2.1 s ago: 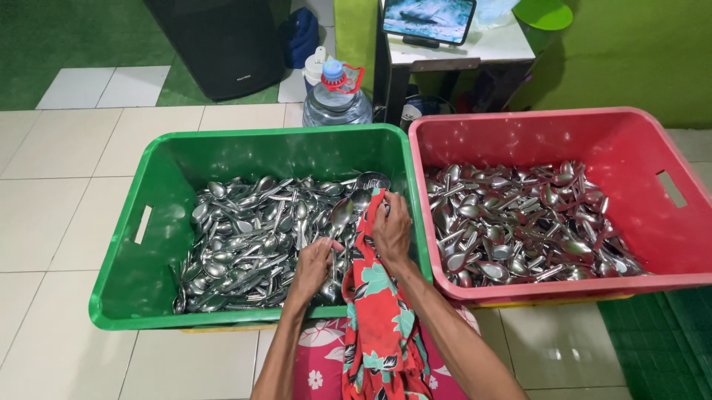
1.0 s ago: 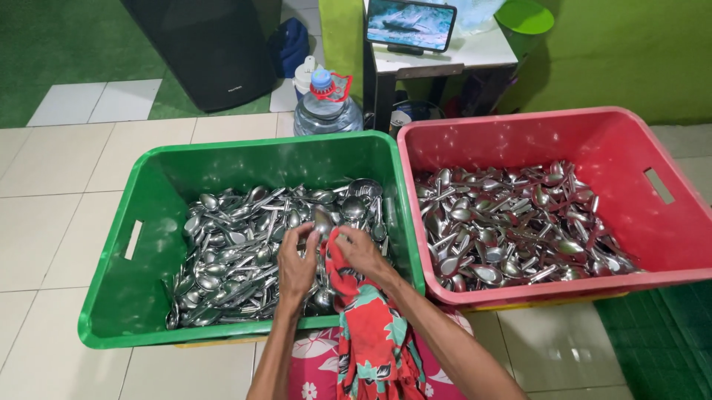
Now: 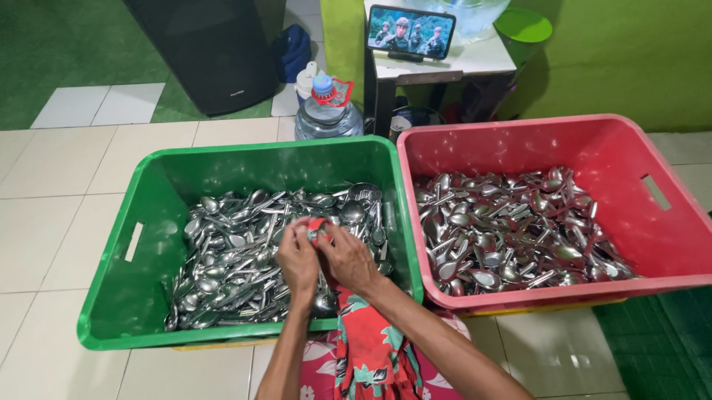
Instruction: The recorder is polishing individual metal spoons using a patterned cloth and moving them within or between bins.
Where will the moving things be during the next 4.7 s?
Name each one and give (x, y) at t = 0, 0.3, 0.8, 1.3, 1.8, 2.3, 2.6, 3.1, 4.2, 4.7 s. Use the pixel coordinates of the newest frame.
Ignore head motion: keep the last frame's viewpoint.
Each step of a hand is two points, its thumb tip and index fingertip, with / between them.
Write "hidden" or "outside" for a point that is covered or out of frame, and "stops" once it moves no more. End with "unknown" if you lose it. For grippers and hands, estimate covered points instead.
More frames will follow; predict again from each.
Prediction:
metal spoon: (314, 237) (285, 239) (269, 266) (386, 176) hidden hidden hidden hidden hidden hidden
metal spoon: hidden hidden hidden hidden hidden hidden hidden (297, 234) (332, 242) (333, 244)
left hand: (302, 228)/(310, 221) (260, 227)/(265, 220) (238, 230)/(245, 233) (345, 183)/(342, 169) (309, 247)/(308, 248) (316, 257)/(317, 264) (318, 259)/(317, 264) (318, 250)/(302, 243) (326, 246)/(330, 261) (330, 250)/(331, 266)
right hand: (324, 243)/(319, 236) (320, 260)/(318, 252) (336, 245)/(335, 244) (329, 252)/(334, 251) (353, 238)/(353, 234) (351, 239)/(351, 232) (348, 241)/(350, 229) (348, 238)/(343, 229) (338, 229)/(332, 222) (342, 229)/(337, 225)

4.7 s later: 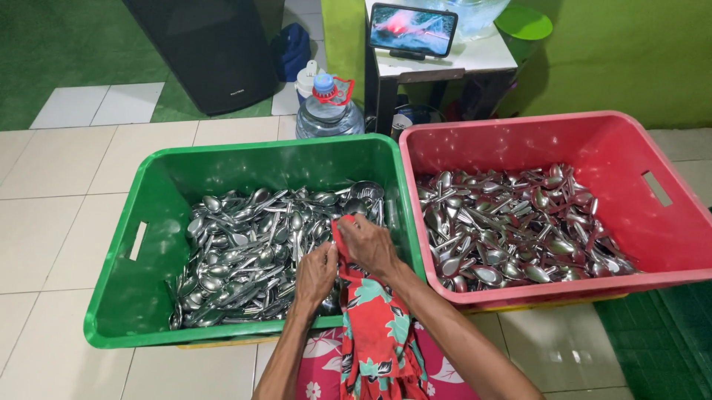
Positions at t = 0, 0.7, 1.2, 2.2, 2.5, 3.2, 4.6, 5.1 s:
right hand: (344, 228)/(340, 224) (366, 212)/(361, 205) (341, 226)/(341, 222) (356, 218)/(354, 212) (344, 228)/(343, 227) (358, 218)/(353, 222) (351, 226)/(348, 227) (352, 227)/(353, 230)

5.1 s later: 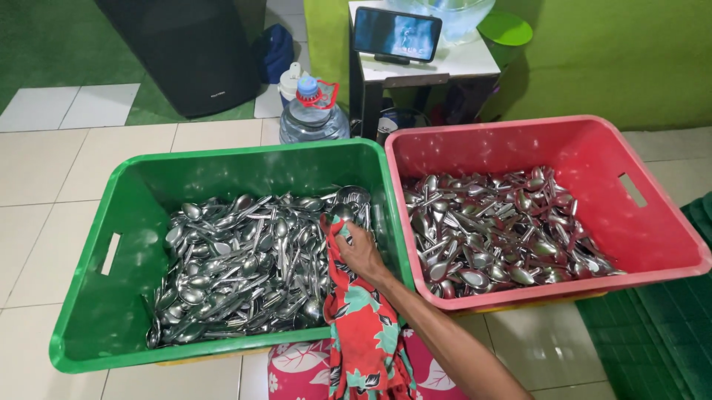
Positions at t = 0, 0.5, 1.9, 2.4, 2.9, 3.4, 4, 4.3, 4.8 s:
metal spoon: hidden hidden (300, 234) (295, 235) (320, 253) (315, 250) (306, 249) (316, 252) (321, 232)
right hand: (336, 239)/(336, 242) (337, 235)/(336, 242) (326, 258)/(331, 267) (345, 230)/(337, 225) (328, 231)/(327, 228) (329, 238)/(326, 238) (323, 239)/(311, 233) (326, 238)/(317, 235) (338, 225)/(332, 216)

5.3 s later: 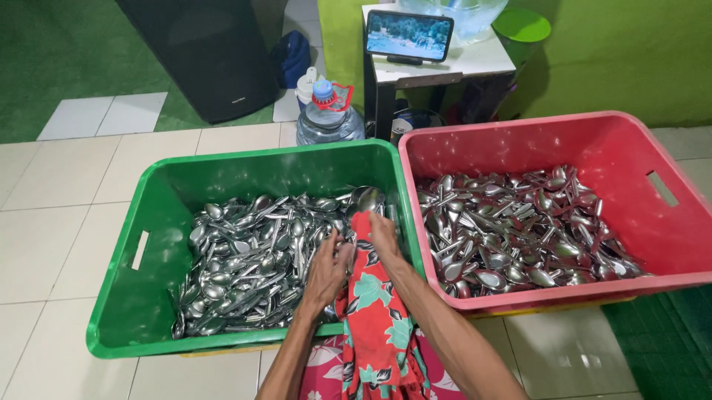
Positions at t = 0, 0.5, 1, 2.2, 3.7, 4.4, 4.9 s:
red floral cloth: (375, 311) (376, 314) (375, 334) (374, 332) (375, 319) (374, 336) (376, 346)
metal spoon: (363, 211) (366, 214) (325, 245) (318, 244) (336, 237) (296, 248) (501, 170)
left hand: (353, 249)/(339, 233) (368, 270)/(343, 294) (315, 230)/(319, 250) (311, 232)/(314, 237) (329, 249)/(340, 259) (283, 249)/(292, 243) (320, 207)/(326, 205)
right hand: (364, 216)/(365, 218) (360, 217)/(356, 218) (330, 255)/(331, 261) (335, 256)/(335, 255) (356, 221)/(358, 218) (355, 253)/(355, 252) (353, 266)/(352, 257)

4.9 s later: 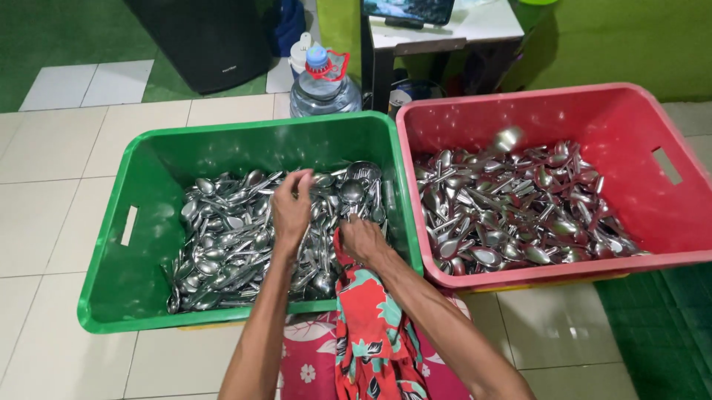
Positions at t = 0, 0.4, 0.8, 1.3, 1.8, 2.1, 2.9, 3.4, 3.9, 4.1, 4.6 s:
red floral cloth: (368, 320) (368, 314) (367, 310) (366, 311) (369, 295) (369, 305) (371, 297) (369, 298) (369, 300) (367, 295) (369, 306)
metal spoon: hidden hidden hidden (292, 213) (311, 223) (322, 231) (331, 228) (330, 229) (328, 229) (327, 226) (321, 229)
left hand: (311, 181)/(317, 180) (316, 239)/(311, 241) (318, 244)/(312, 244) (310, 226)/(302, 228) (306, 242)/(312, 250) (319, 239)/(325, 248) (325, 240)/(326, 249) (322, 241)/(326, 247) (322, 243)/(324, 244) (316, 237)/(317, 242) (323, 241)/(320, 243)
right hand: (346, 242)/(346, 233) (346, 236)/(346, 231) (346, 231)/(347, 231) (345, 227)/(346, 227) (356, 205)/(353, 197) (334, 217)/(329, 212) (357, 200)/(356, 193) (354, 201)/(353, 196) (349, 205)/(348, 205) (362, 196)/(360, 196) (329, 213)/(328, 213)

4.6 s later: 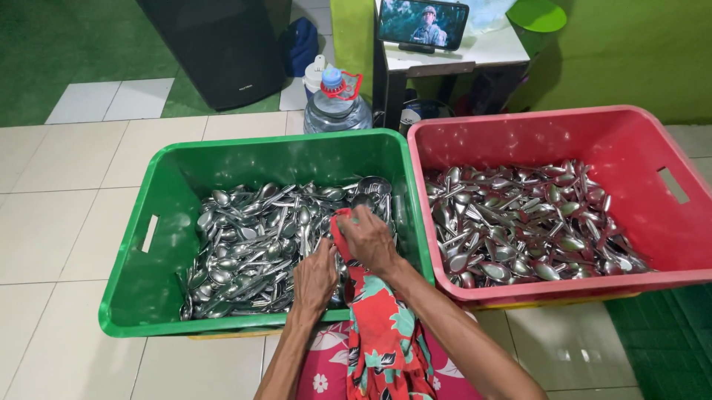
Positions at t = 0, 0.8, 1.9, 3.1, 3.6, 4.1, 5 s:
metal spoon: (334, 239) (344, 236) hidden (356, 206) (316, 231) (287, 241) (326, 240)
left hand: (335, 251)/(333, 253) (333, 246)/(340, 256) (352, 243)/(352, 238) (352, 243)/(346, 236) (295, 211)/(303, 216) (253, 227)/(261, 222) (320, 231)/(324, 232)
right hand: (343, 224)/(341, 224) (368, 206)/(362, 204) (348, 219)/(348, 225) (361, 212)/(355, 207) (336, 246)/(329, 248) (364, 226)/(360, 233) (336, 244)/(341, 252)

